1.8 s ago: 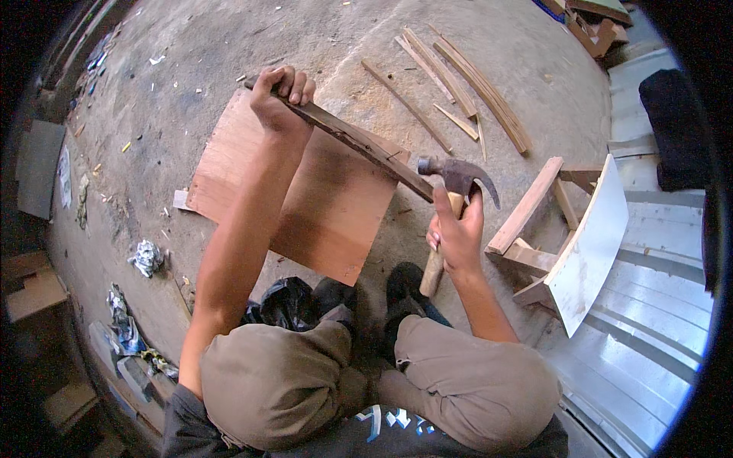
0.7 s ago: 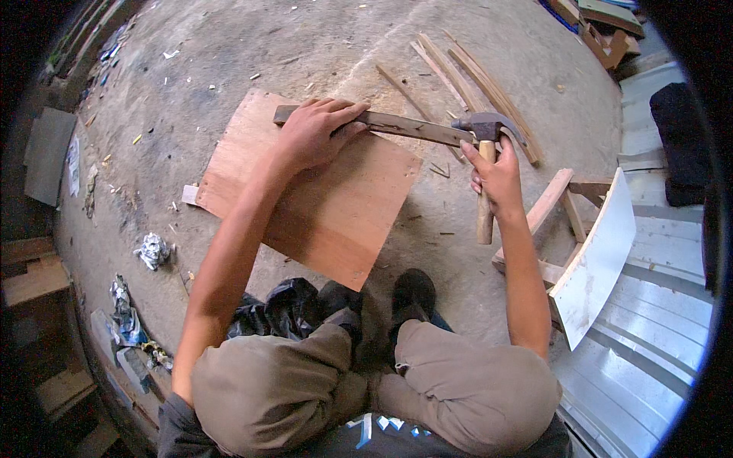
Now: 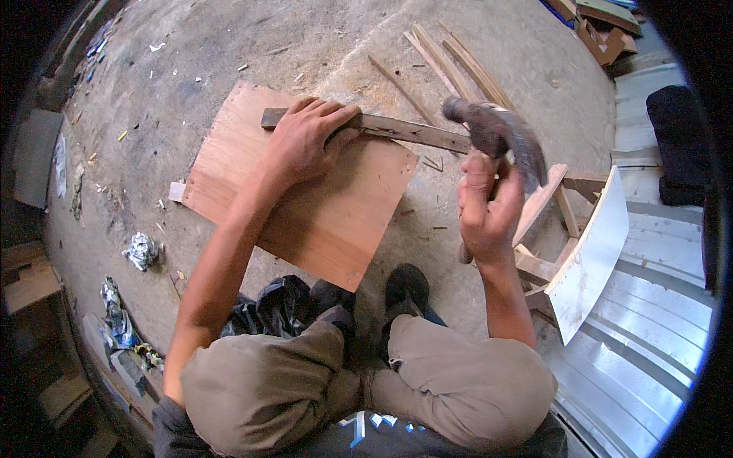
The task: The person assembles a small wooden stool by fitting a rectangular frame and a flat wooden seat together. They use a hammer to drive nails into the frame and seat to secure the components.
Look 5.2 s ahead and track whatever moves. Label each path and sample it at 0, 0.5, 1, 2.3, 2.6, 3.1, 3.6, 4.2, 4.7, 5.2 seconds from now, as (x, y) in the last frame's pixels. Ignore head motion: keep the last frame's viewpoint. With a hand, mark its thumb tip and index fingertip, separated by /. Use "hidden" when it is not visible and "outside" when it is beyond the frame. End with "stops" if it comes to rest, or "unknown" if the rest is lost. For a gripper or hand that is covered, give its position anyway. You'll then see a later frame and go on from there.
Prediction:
claw hammer with wooden handle: (486, 163) (482, 166) (457, 167) (464, 172) (452, 147) (461, 126) (456, 129) (448, 134) (447, 142) (465, 138)
dark weathered wooden strip with nails: (369, 124) (368, 124) (360, 125) (336, 139) (334, 140) stops
left hand: (347, 136)/(357, 110) (351, 136)/(357, 111) (345, 142)/(347, 113) (328, 155)/(323, 136) (325, 157)/(327, 135) (329, 160)/(330, 136) (327, 161)/(326, 139) (333, 159)/(329, 138) (330, 158)/(324, 147) (331, 160)/(325, 146)
right hand: (455, 166)/(464, 160) (460, 167)/(463, 160) (444, 164)/(449, 161) (451, 171)/(452, 175) (436, 142)/(441, 138) (445, 117)/(448, 123) (443, 114)/(443, 113) (424, 123)/(435, 116) (436, 132)/(438, 136) (457, 128)/(454, 141)

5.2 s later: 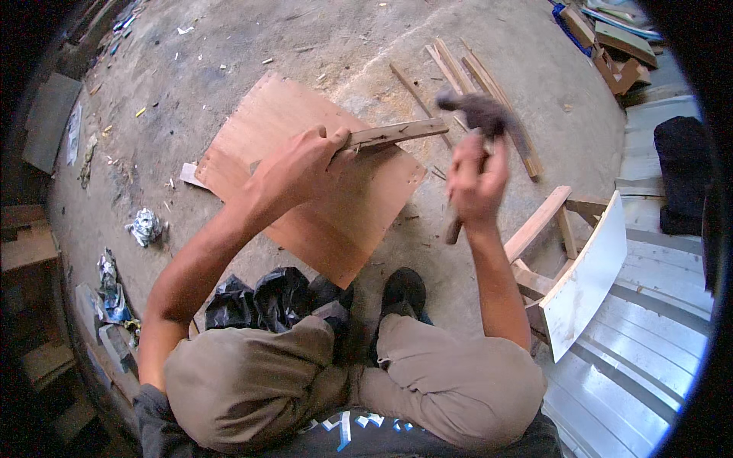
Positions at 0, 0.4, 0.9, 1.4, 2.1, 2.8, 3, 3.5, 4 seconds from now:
claw hammer with wooden handle: (475, 147) (446, 153) (481, 162) (478, 178) (459, 162) (439, 169) (438, 189) (457, 183) (439, 185)
dark weathered wooden strip with nails: (349, 140) (349, 139) (351, 132) (351, 116) (387, 138) (366, 149) (365, 156) (383, 156) (367, 159)
left hand: (347, 155)/(343, 142) (345, 156)/(338, 144) (343, 142)/(341, 135) (322, 122)/(344, 151) (358, 174)/(364, 173) (337, 190)/(337, 179) (325, 187)/(326, 173) (358, 204)/(359, 193) (345, 202)/(346, 193)
right hand: (469, 136)/(465, 149) (444, 134)/(445, 133) (469, 153)/(473, 151) (466, 169)/(480, 149) (445, 150)/(449, 157) (423, 180)/(430, 160) (431, 203)/(426, 186) (447, 188)/(447, 174) (420, 204)/(429, 173)

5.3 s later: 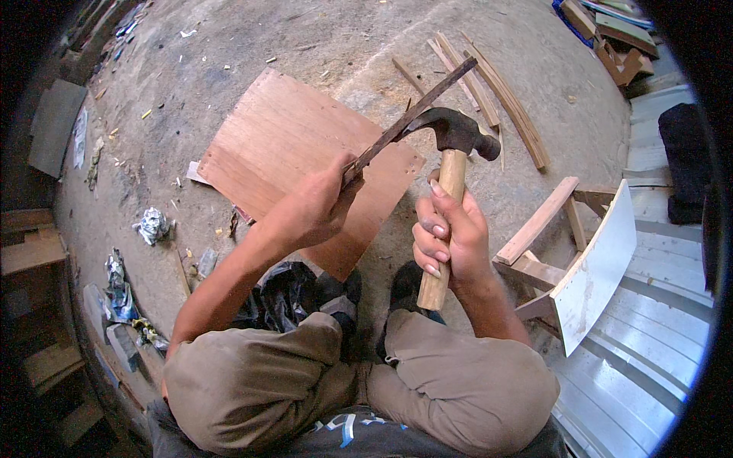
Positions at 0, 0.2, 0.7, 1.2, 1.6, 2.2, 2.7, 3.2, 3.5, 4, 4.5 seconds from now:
claw hammer with wooden handle: (451, 177) (450, 179) (449, 200) (472, 205) (470, 185) (456, 209) (453, 182) (458, 206) (483, 184) (466, 197) (449, 220)
dark weathered wooden strip with nails: (384, 140) (382, 144) (378, 169) (388, 164) (386, 149) (351, 153) (369, 156) (367, 176) (321, 125) (376, 107) (402, 132)
left hand: (357, 186)/(354, 183) (356, 191)/(354, 186) (341, 209)/(339, 202) (328, 192)/(337, 175) (354, 192)/(351, 182) (308, 185)/(309, 178) (346, 202)/(347, 189) (325, 216)/(326, 203) (288, 174)/(287, 165) (390, 151)/(383, 146) (395, 190)/(394, 180)
right hand: (442, 184)/(433, 182) (431, 196)/(428, 190) (431, 235)/(434, 220) (457, 245)/(459, 232) (445, 214)/(449, 205) (443, 243)/(449, 231) (428, 207)/(435, 201) (445, 247)/(446, 228) (465, 225)/(470, 215) (441, 221)/(451, 214) (423, 244)/(432, 237)

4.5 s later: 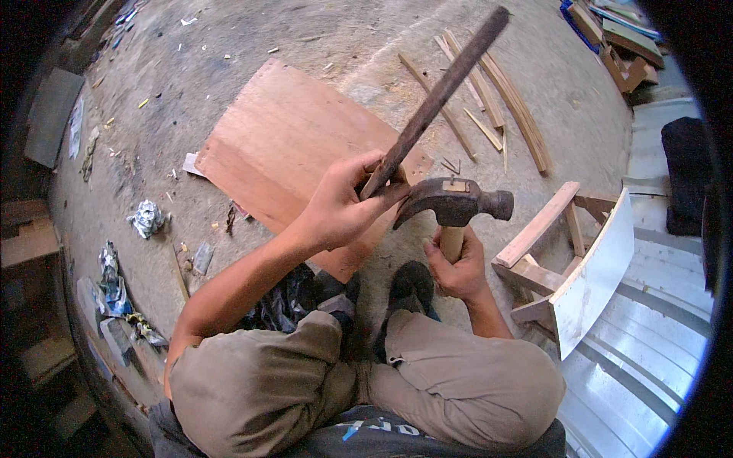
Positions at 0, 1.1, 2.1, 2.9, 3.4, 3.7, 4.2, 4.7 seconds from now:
claw hammer with wooden handle: (454, 223) (459, 250) (440, 212) (508, 213) (474, 174) (453, 169) (461, 143) (436, 144)
dark weathered wooden strip with nails: (412, 132) (427, 116) (418, 124) (416, 148) (385, 154) (390, 156) (393, 159) (391, 165)
left hand: (403, 192)/(402, 181) (401, 157)/(396, 134) (416, 168)/(404, 167) (401, 166)/(397, 155) (382, 165)/(384, 142) (378, 162)/(380, 151) (381, 164)/(388, 148) (383, 174)/(386, 149)
right hand: (427, 246)/(436, 239) (421, 253)/(441, 230) (425, 243)/(420, 226) (490, 214)/(507, 204) (456, 188)/(472, 150) (447, 178)/(448, 143) (461, 160)/(457, 123) (441, 163)/(435, 127)

